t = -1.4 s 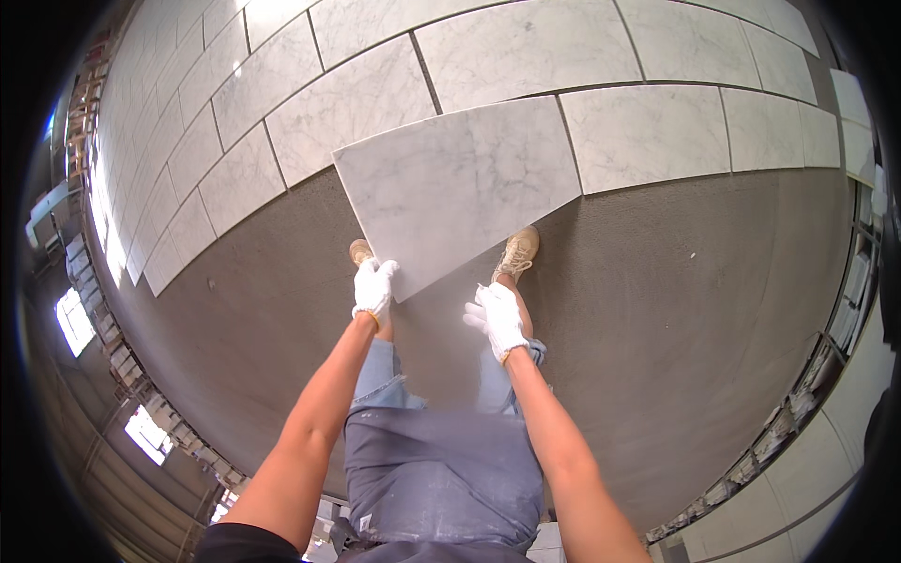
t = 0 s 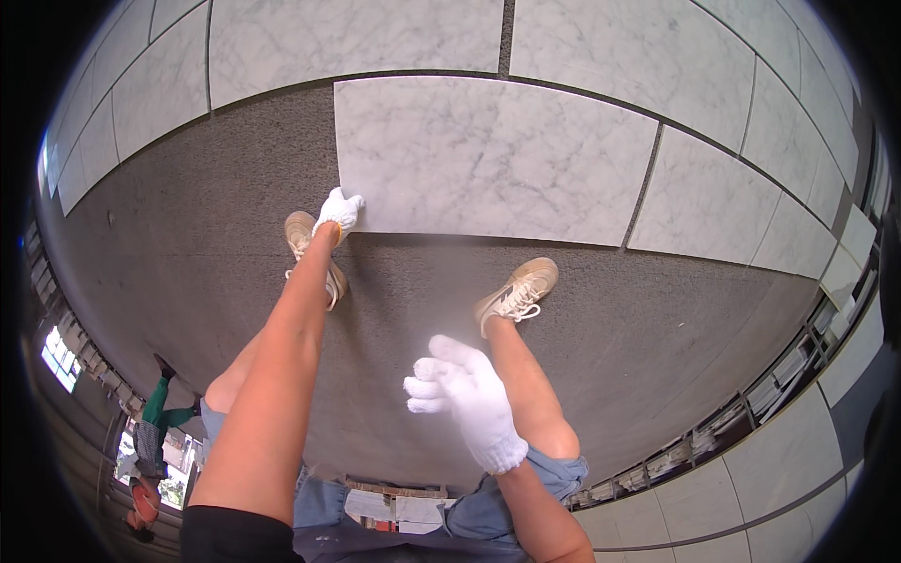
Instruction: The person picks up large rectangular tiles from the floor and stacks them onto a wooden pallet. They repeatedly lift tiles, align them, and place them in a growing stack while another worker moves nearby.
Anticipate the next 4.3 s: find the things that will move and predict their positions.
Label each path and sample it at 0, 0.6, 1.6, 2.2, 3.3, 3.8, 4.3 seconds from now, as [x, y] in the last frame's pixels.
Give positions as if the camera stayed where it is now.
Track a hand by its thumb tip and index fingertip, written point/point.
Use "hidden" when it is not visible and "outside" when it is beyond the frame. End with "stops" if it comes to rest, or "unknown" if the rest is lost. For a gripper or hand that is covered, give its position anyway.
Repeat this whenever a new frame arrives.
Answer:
left hand: [360, 200]/[349, 193] [365, 200]/[346, 195] [219, 249]/[220, 227] [365, 551]/[369, 553] [351, 535]/[353, 535] [364, 525]/[362, 524] [325, 529]/[325, 524]
right hand: [442, 370]/[439, 347] [429, 357]/[425, 337] [439, 381]/[434, 376] outside [250, 508]/[250, 511] [268, 523]/[269, 521] [252, 474]/[248, 469]

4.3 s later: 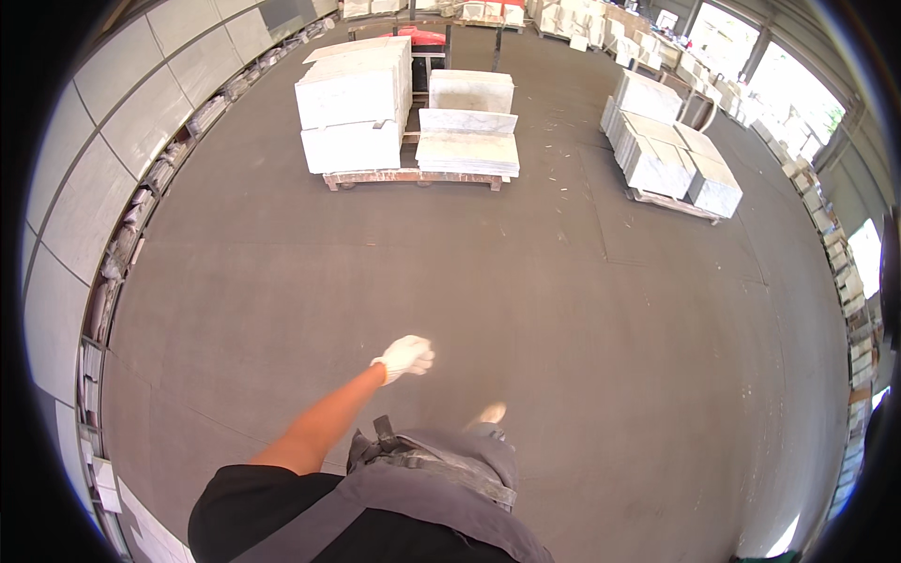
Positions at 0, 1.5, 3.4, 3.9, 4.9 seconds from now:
left hand: [425, 347]/[427, 350] [498, 161]/[498, 165] [478, 84]/[470, 93] [478, 88]/[469, 98] [488, 97]/[487, 106]
right hand: [516, 517]/[516, 523] [609, 172]/[611, 176] [512, 94]/[514, 103] [514, 95]/[517, 103] [486, 93]/[484, 95]

